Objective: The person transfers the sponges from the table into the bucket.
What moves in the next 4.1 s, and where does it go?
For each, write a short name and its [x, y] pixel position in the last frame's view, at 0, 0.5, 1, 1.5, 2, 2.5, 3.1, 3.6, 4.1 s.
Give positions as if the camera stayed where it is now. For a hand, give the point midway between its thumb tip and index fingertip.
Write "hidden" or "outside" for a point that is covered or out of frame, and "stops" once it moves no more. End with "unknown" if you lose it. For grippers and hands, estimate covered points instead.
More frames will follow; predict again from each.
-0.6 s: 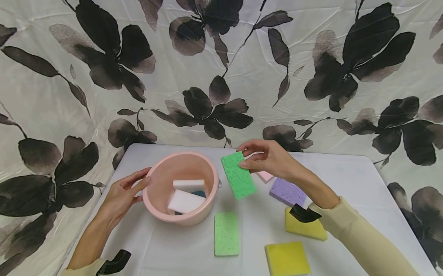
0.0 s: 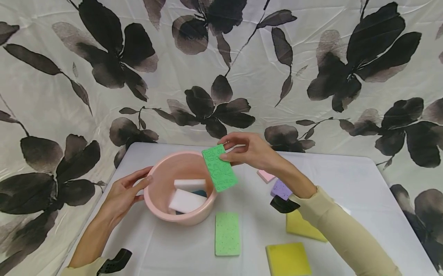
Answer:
dark green sponge: [219, 168] [205, 169] [194, 175] [185, 184] [180, 194] [178, 200] stops
right hand: [214, 151] [198, 154] [187, 160] [177, 169] [170, 181] [168, 190] [174, 178] [184, 171] [198, 167]

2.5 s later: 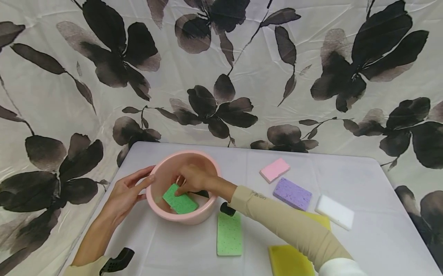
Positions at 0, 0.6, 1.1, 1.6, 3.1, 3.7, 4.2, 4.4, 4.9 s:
right hand: [169, 189] [176, 177] [186, 170] [200, 166] [230, 195] [230, 213] [230, 220] [228, 221] [231, 214]

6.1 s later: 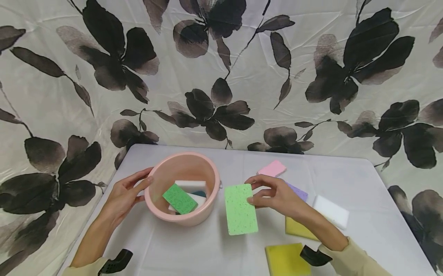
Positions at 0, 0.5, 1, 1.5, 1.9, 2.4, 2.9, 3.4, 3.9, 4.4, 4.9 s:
light green sponge: [241, 209] [235, 196] [224, 181] [210, 171] [200, 167] [194, 169] [189, 176] [190, 181] stops
right hand: [240, 191] [234, 178] [224, 163] [210, 155] [199, 152] [191, 154] [181, 162] [178, 166] [181, 167] [187, 167] [201, 168]

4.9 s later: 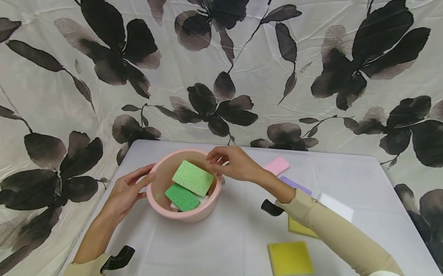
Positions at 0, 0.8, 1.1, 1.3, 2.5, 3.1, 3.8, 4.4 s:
square yellow sponge: [291, 258] [291, 258] [291, 258] [291, 258] [291, 258] [291, 258] [290, 260] [279, 251]
right hand: [203, 164] [227, 173] [236, 179] [243, 186] [263, 229] [266, 245] [268, 247] [265, 230]

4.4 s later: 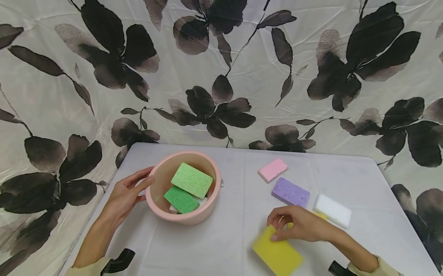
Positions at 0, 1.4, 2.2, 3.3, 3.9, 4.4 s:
square yellow sponge: [278, 251] [241, 202] [208, 184] [183, 190] stops
right hand: [263, 231] [237, 181] [207, 164] [177, 173] [179, 175] [197, 170]

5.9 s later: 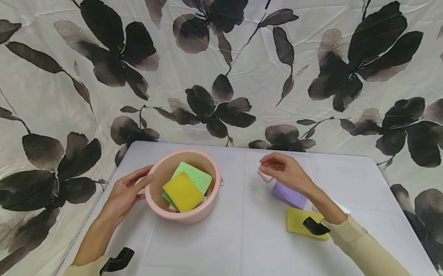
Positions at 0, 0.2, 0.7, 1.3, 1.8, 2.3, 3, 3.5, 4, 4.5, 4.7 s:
purple sponge: [289, 195] [289, 195] [289, 195] [289, 195] [289, 196] [288, 191] [274, 183] [263, 179] [249, 168] [232, 166] [224, 167]
right hand: [254, 167] [260, 167] [269, 170] [276, 179] [278, 184] [279, 179] [272, 171] [263, 165] [252, 155] [234, 149] [226, 149]

